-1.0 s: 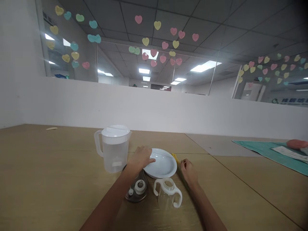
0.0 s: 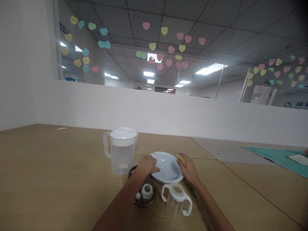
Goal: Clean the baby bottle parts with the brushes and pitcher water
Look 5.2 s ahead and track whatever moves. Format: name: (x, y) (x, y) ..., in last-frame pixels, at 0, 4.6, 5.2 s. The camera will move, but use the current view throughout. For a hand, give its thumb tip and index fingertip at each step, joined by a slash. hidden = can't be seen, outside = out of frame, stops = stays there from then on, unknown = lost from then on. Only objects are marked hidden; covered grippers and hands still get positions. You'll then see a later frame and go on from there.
thin wire straw brush: (167, 159) (191, 132) (184, 129)
weighted bottle straw with translucent disc: (138, 194) (134, 179) (160, 146)
left hand: (159, 172)/(156, 164) (140, 170)/(149, 163) (165, 149)/(155, 127)
right hand: (178, 160)/(178, 154) (188, 131)/(186, 131) (179, 131)/(174, 131)

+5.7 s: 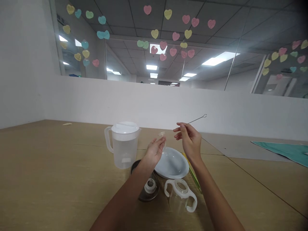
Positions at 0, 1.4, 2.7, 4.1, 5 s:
thin wire straw brush: (189, 124) (194, 125) (196, 122) (196, 129) (181, 138)
weighted bottle straw with translucent disc: (162, 138) (167, 138) (171, 137) (173, 139) (176, 141)
left hand: (164, 139)/(158, 135) (171, 137)/(163, 133) (174, 136)/(174, 136) (177, 138)/(179, 141) (177, 139)/(180, 147)
right hand: (182, 125)/(177, 125) (190, 124)/(180, 130) (188, 123)/(181, 130) (199, 122)/(192, 133) (186, 126)/(182, 138)

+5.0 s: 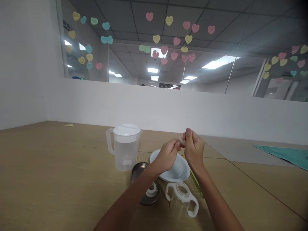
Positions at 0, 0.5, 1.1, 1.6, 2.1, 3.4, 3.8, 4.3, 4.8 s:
thin wire straw brush: (184, 141) (182, 140) (194, 136) (269, 138) hidden (202, 132) (205, 133) (214, 132) (210, 130)
weighted bottle straw with translucent disc: (179, 144) (177, 142) (180, 142) (182, 148) (173, 168) (176, 144) (175, 144) (176, 142) (176, 141)
left hand: (180, 142)/(182, 150) (178, 140)/(180, 148) (180, 142)/(184, 148) (181, 147)/(184, 153) (172, 167)/(172, 170) (179, 144)/(181, 147) (177, 143)/(179, 149) (176, 142)/(181, 144) (176, 142)/(181, 143)
right hand: (189, 129)/(185, 141) (181, 132)/(184, 143) (201, 126)/(203, 142) (297, 140)/(283, 149) unknown

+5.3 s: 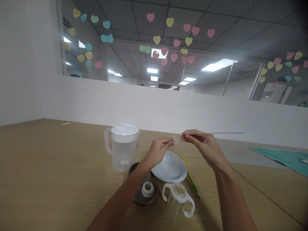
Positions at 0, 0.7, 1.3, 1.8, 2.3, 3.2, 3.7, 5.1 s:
thin wire straw brush: (208, 133) (201, 127) (200, 130) (197, 131) hidden (216, 133) (263, 132) (192, 142)
weighted bottle straw with translucent disc: (173, 141) (173, 141) (173, 140) (173, 141) (173, 142) (169, 138) (174, 143) (159, 140)
left hand: (173, 142)/(177, 144) (173, 141)/(176, 144) (173, 141)/(178, 143) (173, 141)/(178, 144) (173, 142)/(178, 142) (166, 137)/(170, 135) (175, 144)/(177, 142) (160, 138)/(162, 140)
right hand: (186, 134)/(184, 135) (185, 134)/(182, 134) (183, 136)/(180, 136) (198, 126)/(188, 136) (198, 127)/(189, 131) (260, 132)/(245, 137) outside/(297, 143) (193, 134)/(192, 138)

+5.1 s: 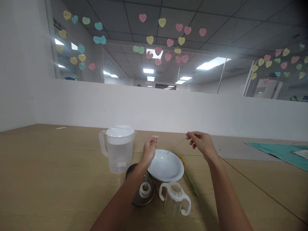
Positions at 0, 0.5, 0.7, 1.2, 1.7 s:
thin wire straw brush: (182, 141) (166, 166) (166, 166) (166, 166) hidden
weighted bottle straw with translucent disc: (154, 141) (165, 139) (170, 142) (176, 164) (177, 176)
left hand: (156, 138)/(158, 141) (167, 139)/(168, 139) (173, 142)/(175, 142) (183, 164)/(179, 163) (181, 194)/(180, 188)
right hand: (187, 133)/(187, 136) (177, 140)/(180, 148) (175, 135)/(171, 136) (180, 136)/(179, 132) (180, 144)/(181, 148)

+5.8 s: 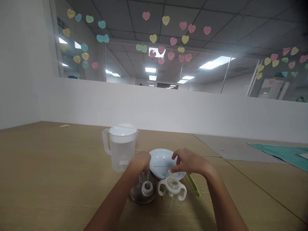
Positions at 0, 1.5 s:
white bottle collar with nipple: (147, 188) (167, 149)
left hand: (146, 177)/(146, 173) (167, 147)/(169, 148)
right hand: (173, 172)/(173, 161) (164, 150)/(160, 146)

